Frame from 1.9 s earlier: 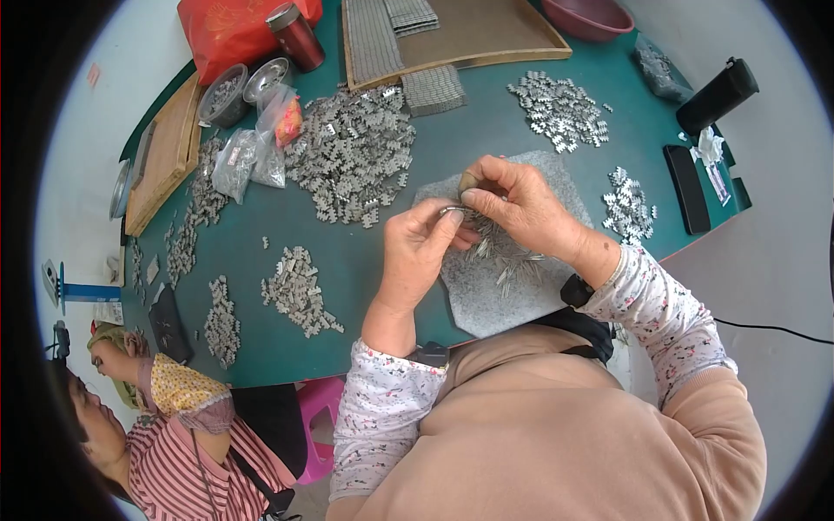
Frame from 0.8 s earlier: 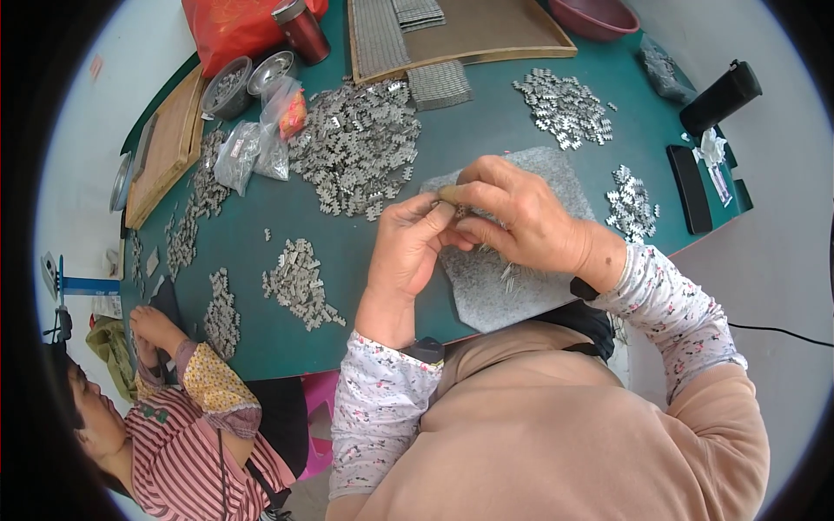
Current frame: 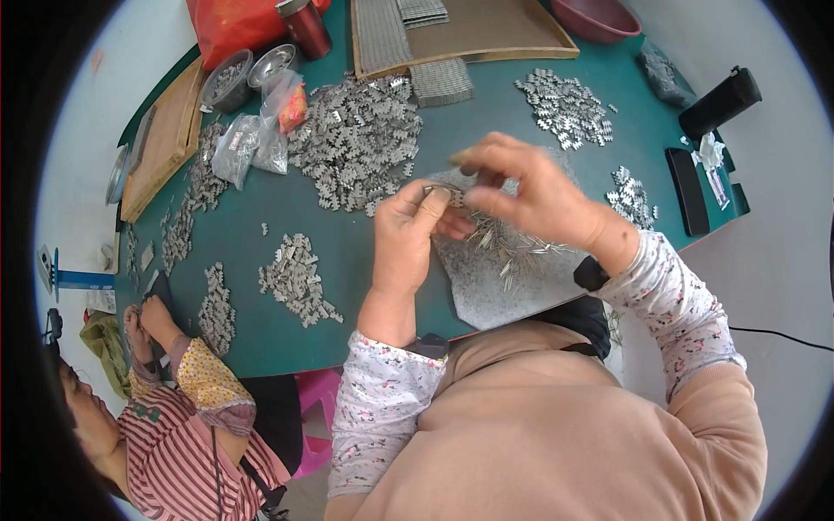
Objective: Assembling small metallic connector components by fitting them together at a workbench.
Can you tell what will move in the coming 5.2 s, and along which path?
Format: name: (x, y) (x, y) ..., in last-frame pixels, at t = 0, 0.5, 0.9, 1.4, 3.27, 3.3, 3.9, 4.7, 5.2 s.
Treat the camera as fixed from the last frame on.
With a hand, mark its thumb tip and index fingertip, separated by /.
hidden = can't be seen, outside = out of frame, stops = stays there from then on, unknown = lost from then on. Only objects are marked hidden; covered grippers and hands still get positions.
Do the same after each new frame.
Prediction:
metal link watch band: (447, 194) (436, 191) (442, 193) (462, 205) (466, 209) (466, 209) (467, 210) (485, 208) (417, 165)
left hand: (444, 190)/(455, 188) (425, 185)/(441, 188) (431, 188)/(449, 188) (459, 204)/(473, 205) (464, 206)/(477, 207) (462, 206)/(475, 205) (461, 210)/(469, 209) (472, 199)/(480, 216) (376, 148)/(416, 165)
right hand: (474, 202)/(461, 175) (490, 205)/(485, 198) (495, 194)/(490, 181) (491, 184)/(492, 176) (477, 226)/(466, 186) (477, 229)/(466, 184) (476, 229)/(465, 189) (475, 228)/(472, 192) (500, 163)/(494, 142)

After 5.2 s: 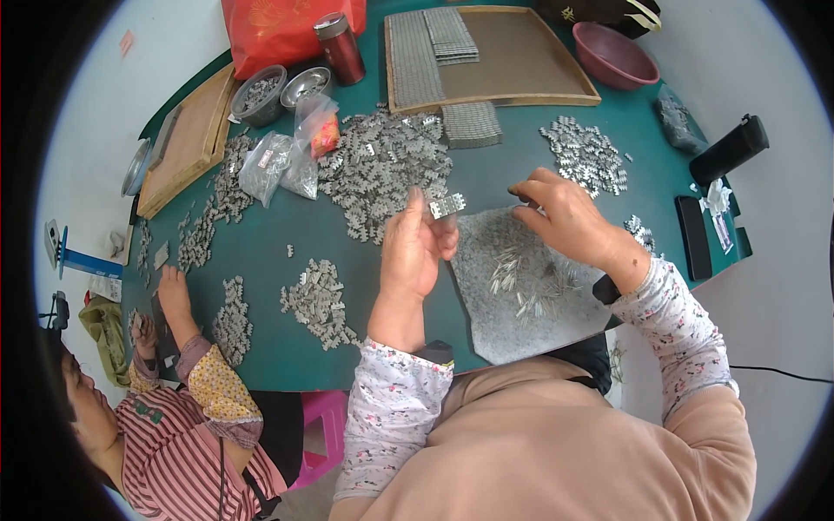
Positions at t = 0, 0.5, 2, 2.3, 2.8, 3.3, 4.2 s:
metal link watch band: (447, 206) hidden (388, 201) (398, 203) (453, 210) (470, 219) (458, 216)
small metal link: hidden hidden (476, 192) (482, 193) (481, 203) (490, 218) hidden
left hand: (410, 187)/(446, 205) (381, 190)/(386, 201) (404, 191)/(407, 192) (413, 193)/(418, 196) (469, 213)/(468, 207) (481, 222)/(482, 216) (474, 217)/(476, 216)
right hand: (523, 210)/(519, 188) (450, 190)/(447, 178) (487, 194)/(479, 185) (495, 189)/(491, 181) (488, 215)/(486, 216) (498, 224)/(502, 226) (521, 243)/(512, 234)

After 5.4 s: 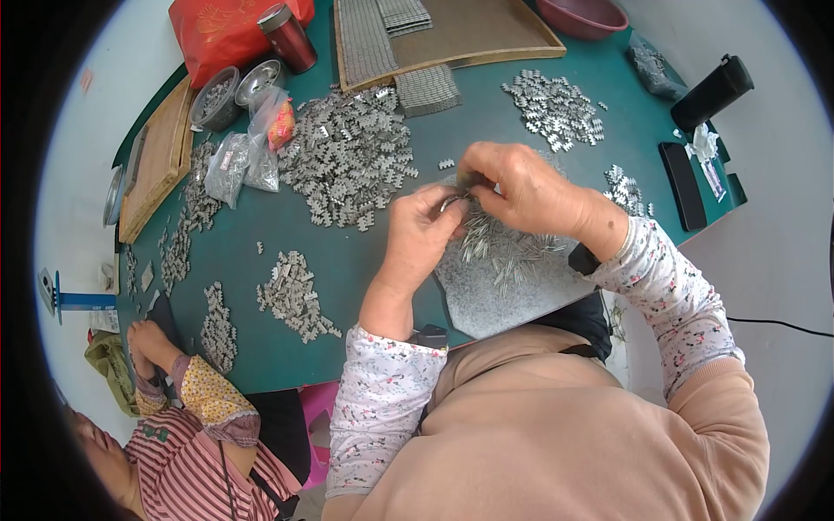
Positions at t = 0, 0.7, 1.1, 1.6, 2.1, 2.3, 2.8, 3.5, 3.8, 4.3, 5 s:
metal link watch band: (452, 199) (451, 201) (500, 188) (498, 192) (490, 174) (492, 175) (475, 186) (481, 189) (463, 181) (455, 179) (462, 200)
left hand: (467, 201)/(470, 197) (472, 200)/(480, 201) (520, 189)/(522, 201) (516, 194)/(517, 204) (463, 154)/(498, 168) (487, 167)/(499, 173) (495, 188)/(495, 190) (501, 191)/(501, 188) (476, 177)/(481, 177) (473, 177)/(477, 175) (481, 202)/(483, 197)
right hand: (482, 190)/(472, 178) (481, 228)/(482, 192) (525, 216)/(526, 185) (577, 166)/(575, 150) (568, 139)/(569, 131) (556, 170)/(555, 161) (544, 195)/(542, 188) (517, 197)/(516, 183) (548, 127)/(540, 115) (544, 119)/(536, 113) (500, 204)/(502, 191)

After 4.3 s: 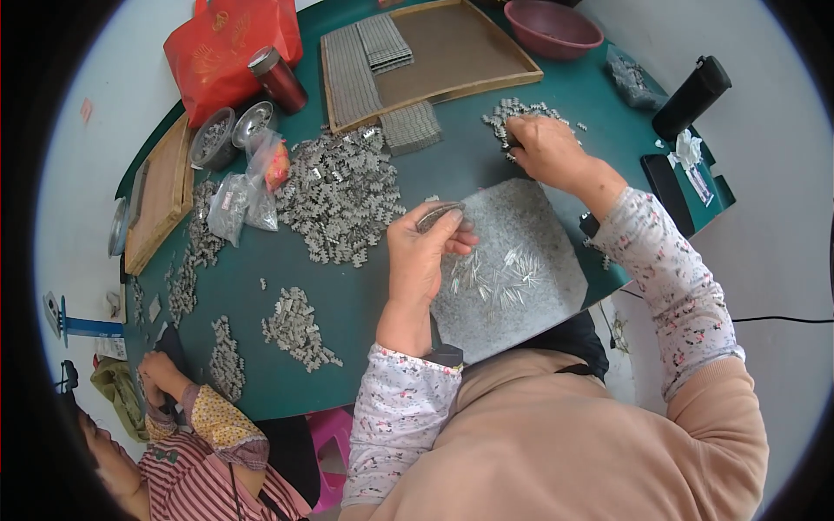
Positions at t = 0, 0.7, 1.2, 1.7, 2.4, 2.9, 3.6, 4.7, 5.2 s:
metal link watch band: (439, 214) (446, 233) (434, 231) (425, 232) (397, 236) (426, 240) (437, 246) (444, 247) (450, 253)
small metal link: hidden (475, 227) (467, 227) (459, 229) hidden hidden hidden hidden hidden
left hand: (456, 210)/(460, 209) (464, 235)/(466, 229) (452, 233)/(454, 224) (446, 238)/(446, 231) (416, 233)/(418, 224) (445, 240)/(446, 233) (458, 245)/(461, 237) (464, 249)/(466, 245) (461, 252)/(465, 245)
right hand: (523, 146)/(515, 141) (482, 235)/(484, 221) (478, 234)/(478, 220) (476, 236)/(471, 225) (465, 252)/(461, 244) (487, 233)/(477, 217) (458, 235)/(456, 229) (474, 232)/(465, 225) (475, 253)/(465, 234)

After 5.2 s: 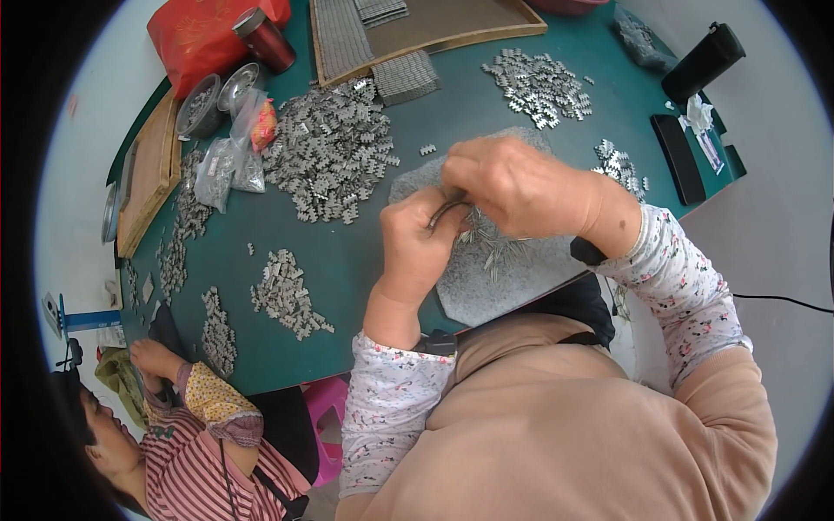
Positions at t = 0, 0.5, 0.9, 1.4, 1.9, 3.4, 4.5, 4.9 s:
metal link watch band: (447, 207) (435, 203) (430, 206) (430, 201) (422, 201) (396, 193) (413, 189) (409, 189)
left hand: (460, 206)/(463, 199) (464, 205)/(468, 201) (459, 205)/(465, 197) (454, 195)/(460, 193) (450, 193)/(458, 190) (427, 184)/(427, 185) (437, 189)/(438, 182) (434, 184)/(436, 180)
right hand: (474, 206)/(463, 185) (467, 210)/(463, 192) (470, 222)/(455, 189) (475, 214)/(454, 181) (474, 211)/(453, 178) (476, 195)/(467, 189) (457, 188)/(457, 175) (469, 177)/(461, 168)

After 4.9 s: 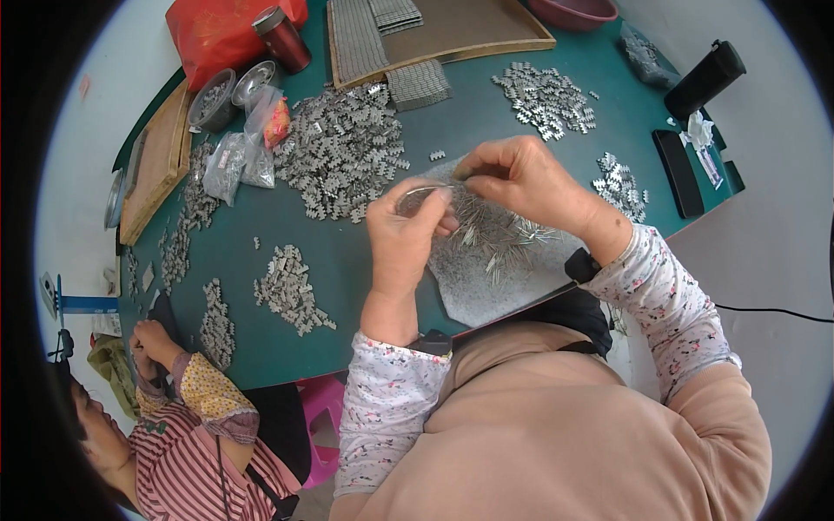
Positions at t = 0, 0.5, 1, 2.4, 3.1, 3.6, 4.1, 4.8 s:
metal link watch band: (420, 191) (396, 189) (405, 191) (443, 207) (452, 213) (445, 208) (447, 197) (448, 189)
left hand: (444, 188)/(445, 184) (420, 181)/(422, 177) (430, 187)/(433, 180) (460, 208)/(461, 200) (464, 215)/(466, 209) (472, 213)/(474, 212) (460, 201)/(467, 195) (441, 169)/(459, 191)
right hand: (478, 182)/(471, 173) (473, 192)/(475, 187) (475, 202)/(465, 194) (481, 204)/(469, 194) (484, 206)/(476, 193) (489, 211)/(490, 202) (487, 216)/(484, 188) (552, 304)/(540, 286)

